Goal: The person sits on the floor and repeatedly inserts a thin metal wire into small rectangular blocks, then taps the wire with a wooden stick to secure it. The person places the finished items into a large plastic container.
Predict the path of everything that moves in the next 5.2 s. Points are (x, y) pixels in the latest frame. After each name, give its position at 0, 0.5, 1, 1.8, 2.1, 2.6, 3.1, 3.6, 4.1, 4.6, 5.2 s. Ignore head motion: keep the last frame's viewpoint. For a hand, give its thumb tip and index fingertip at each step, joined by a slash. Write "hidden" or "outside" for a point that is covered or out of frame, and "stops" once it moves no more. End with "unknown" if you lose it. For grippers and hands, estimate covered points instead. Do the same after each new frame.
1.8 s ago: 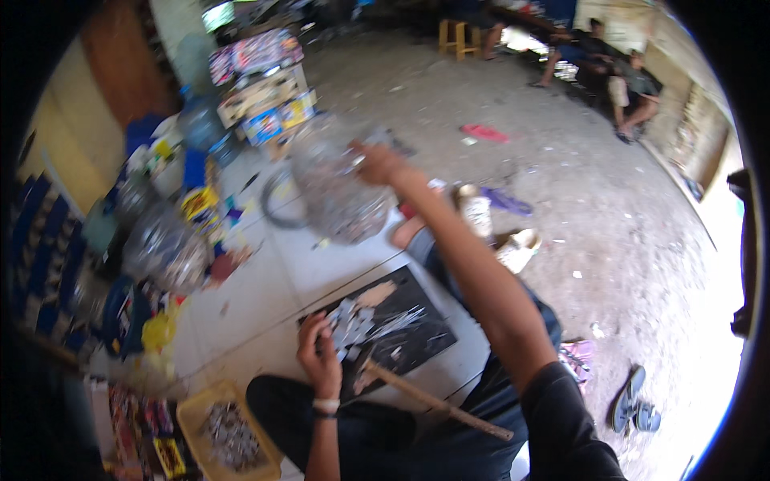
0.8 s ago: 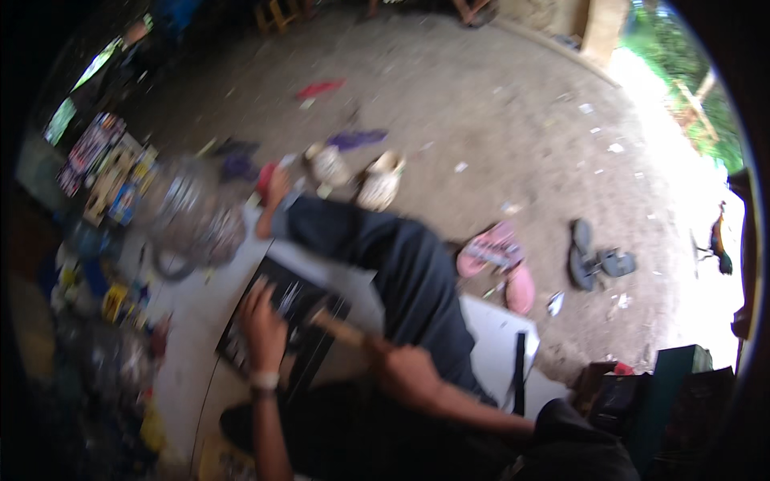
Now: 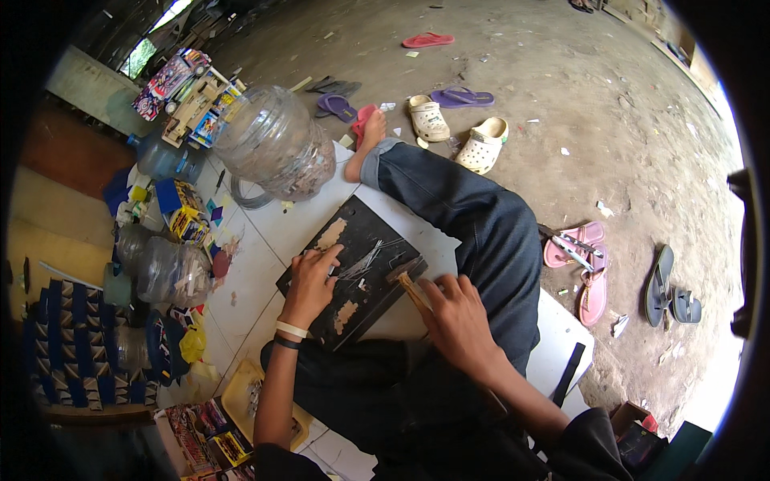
wooden-handled hammer: (433, 320) (445, 337) stops
bunch of thin metal wires: (366, 261) (366, 261) (366, 261) (377, 252) (380, 251) (378, 250) (372, 250) stops
small gray rectangular block: hidden hidden hidden hidden hidden hidden hidden hidden (329, 297) (349, 291) (354, 288)
left hand: (334, 278)/(342, 248) (343, 270)/(343, 243) (335, 275)/(333, 250) (357, 264)/(361, 241) (369, 262)/(370, 232) (367, 263)/(364, 239) (350, 276)/(349, 264) (309, 313)/(304, 302) (336, 302)/(323, 291) (351, 297)/(345, 283) (359, 297)/(343, 279)
right hand: (425, 310)/(419, 281) (358, 272)/(355, 262) (376, 232)/(369, 226) (390, 244)/(384, 235) (398, 246)/(390, 234) (402, 255)/(402, 255) (429, 192)/(429, 190) (398, 230)/(393, 218) (376, 252)/(373, 249) (371, 266)/(370, 261) (373, 271)/(372, 267)

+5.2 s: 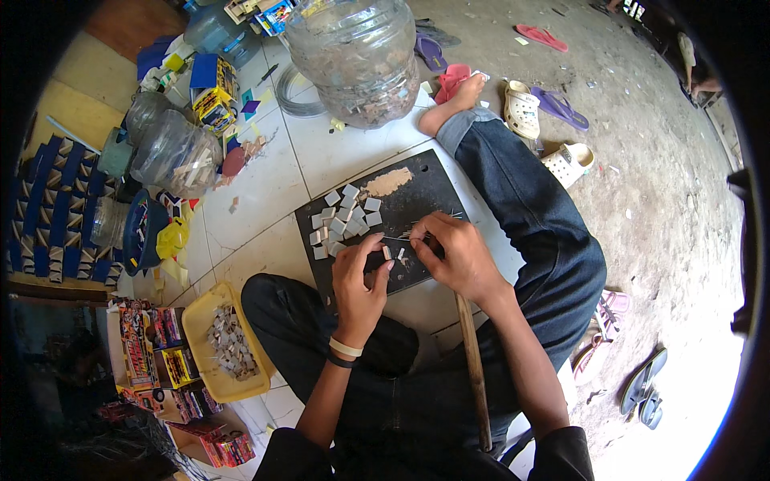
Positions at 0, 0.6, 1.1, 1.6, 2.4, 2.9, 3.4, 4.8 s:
thin metal wire: (398, 238) (395, 258) (393, 262) (363, 254) (379, 244) (379, 244) (381, 243) (391, 242)
left hand: (387, 264)/(379, 238) (378, 263)/(378, 249) (368, 263)/(379, 256) (353, 261)/(356, 254) (375, 241)/(370, 232) (371, 241)/(369, 234) (377, 241)/(374, 235) (385, 242)/(385, 237)
right hand: (420, 245)/(421, 239) (410, 266)/(413, 256) (405, 274)/(409, 262) (400, 262)/(402, 244) (394, 266)/(395, 249) (394, 266)/(393, 248) (393, 266)/(396, 250) (464, 313)/(479, 282)

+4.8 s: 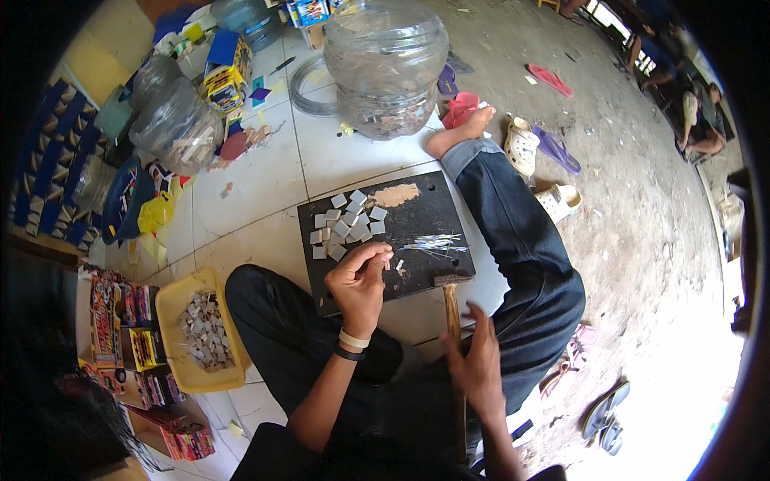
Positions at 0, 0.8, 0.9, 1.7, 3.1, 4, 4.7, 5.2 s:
wooden-handled hammer: (456, 358) (453, 316) (452, 314) (464, 299) (453, 344) stops
small gray rectangular block: hidden hidden hidden hidden (363, 269) (379, 274) (397, 297) (393, 302)
thin metal wire: hidden hidden hidden hidden hidden (411, 246) (403, 289) (395, 295)
left hand: (383, 251)/(384, 246) (384, 258)/(390, 250) (385, 256)/(391, 249) (393, 254)/(369, 224) (361, 270)/(362, 252) (384, 274)/(376, 253) (396, 298)/(391, 291) (387, 302)/(383, 296)
right hand: (450, 328)/(468, 301) (465, 338)/(444, 286) (465, 336)/(446, 283) (461, 325)/(459, 274) (441, 247)/(439, 232) (421, 251)/(420, 247) (403, 287)/(408, 287) (402, 294)/(404, 296)

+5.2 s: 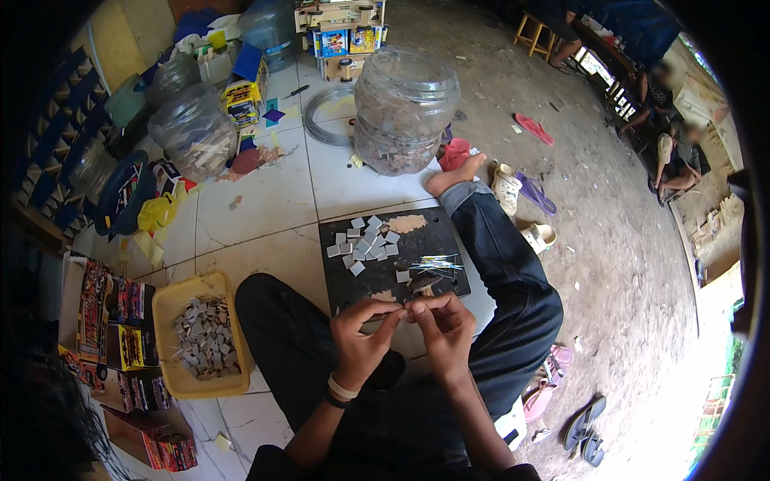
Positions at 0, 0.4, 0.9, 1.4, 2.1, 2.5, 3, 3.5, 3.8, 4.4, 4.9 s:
wooden-handled hammer: (427, 290) (427, 290) (427, 290) (427, 290) (427, 290) (427, 290) (427, 290) (427, 290) (427, 290) (456, 346) (458, 351)
small gray rectangular block: (405, 311) (390, 308) (390, 304) (411, 286) (376, 280) (380, 278) (378, 278) (378, 278) (378, 278) (383, 280) (358, 281)
thin metal wire: (408, 305) (392, 304) (393, 301) (352, 270) (370, 268) (378, 270) (377, 269) (377, 269) (377, 269) (386, 275) (356, 274)
left hand: (400, 311)/(397, 306) (386, 304)/(384, 296) (389, 302)/(385, 305) (349, 277)/(344, 277) (364, 268)/(364, 265) (370, 267)/(371, 263) (372, 268)/(373, 264) (374, 269)/(373, 265) (374, 268)/(374, 265) (378, 276)/(381, 275) (350, 273)/(348, 270)
right hand: (414, 304)/(415, 306) (398, 304)/(386, 303) (396, 309)/(383, 303) (410, 294)/(411, 287) (383, 288)/(381, 272) (388, 288)/(385, 271) (387, 288)/(386, 272) (387, 289)/(385, 273) (386, 289)/(385, 273) (439, 335)/(451, 313) (370, 302)/(364, 279)

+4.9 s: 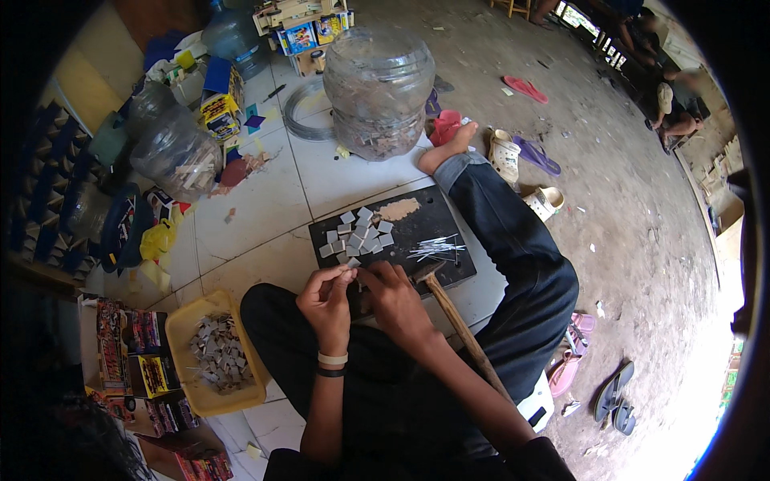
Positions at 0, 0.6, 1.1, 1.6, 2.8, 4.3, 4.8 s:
wooden-handled hammer: (468, 338) (468, 338) (468, 338) (468, 338) (468, 338) (450, 302) (451, 304)
small gray rectangular block: (357, 277) (381, 272) stops
thin metal wire: (354, 271) (379, 263) (365, 266) (376, 264) (382, 264) stops
left hand: (347, 270)/(345, 267) (374, 262)/(373, 259) (359, 266)/(357, 262) (370, 262)/(369, 258) (373, 264)/(376, 260) stops
right hand: (373, 296)/(363, 274) (384, 280)/(385, 265) (382, 280)/(385, 264) (383, 282)/(384, 265) (411, 280)/(415, 258) (454, 324)/(439, 275) (452, 326)/(439, 276)

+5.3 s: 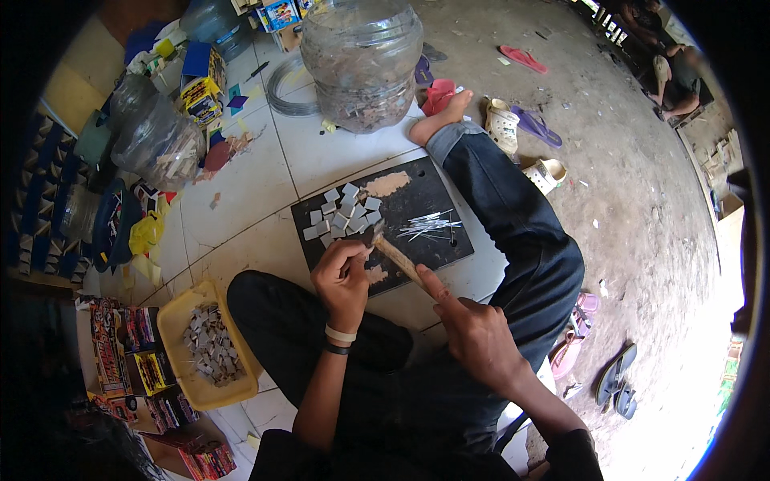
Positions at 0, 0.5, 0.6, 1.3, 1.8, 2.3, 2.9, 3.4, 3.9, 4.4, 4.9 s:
wooden-handled hammer: (440, 297) (449, 297) (455, 303) (454, 326) stops
small gray rectangular block: hidden hidden hidden (336, 249) (365, 250) (364, 250) (368, 250) stops
thin metal wire: hidden hidden hidden hidden (422, 228) (404, 229) (370, 239) (368, 242) (363, 247) (367, 245) (373, 246)
left hand: (360, 249)/(363, 245) (363, 249)/(365, 244) (362, 249)/(364, 244) (307, 270)/(298, 254) (360, 255)/(358, 246) (363, 255)/(357, 235) (368, 255)/(361, 237) (368, 255)/(362, 240) (365, 253)/(362, 246) (364, 250)/(366, 246) (369, 246)/(369, 244)
right hand: (445, 313)/(424, 264) (449, 310)/(432, 266) (452, 313)/(440, 271) (441, 231)/(437, 209) (428, 227)/(425, 218) (413, 234)/(414, 227) (376, 238)/(376, 234) (376, 243)/(374, 237) (379, 252)/(370, 245) (374, 249)/(371, 243) (380, 249)/(375, 234)

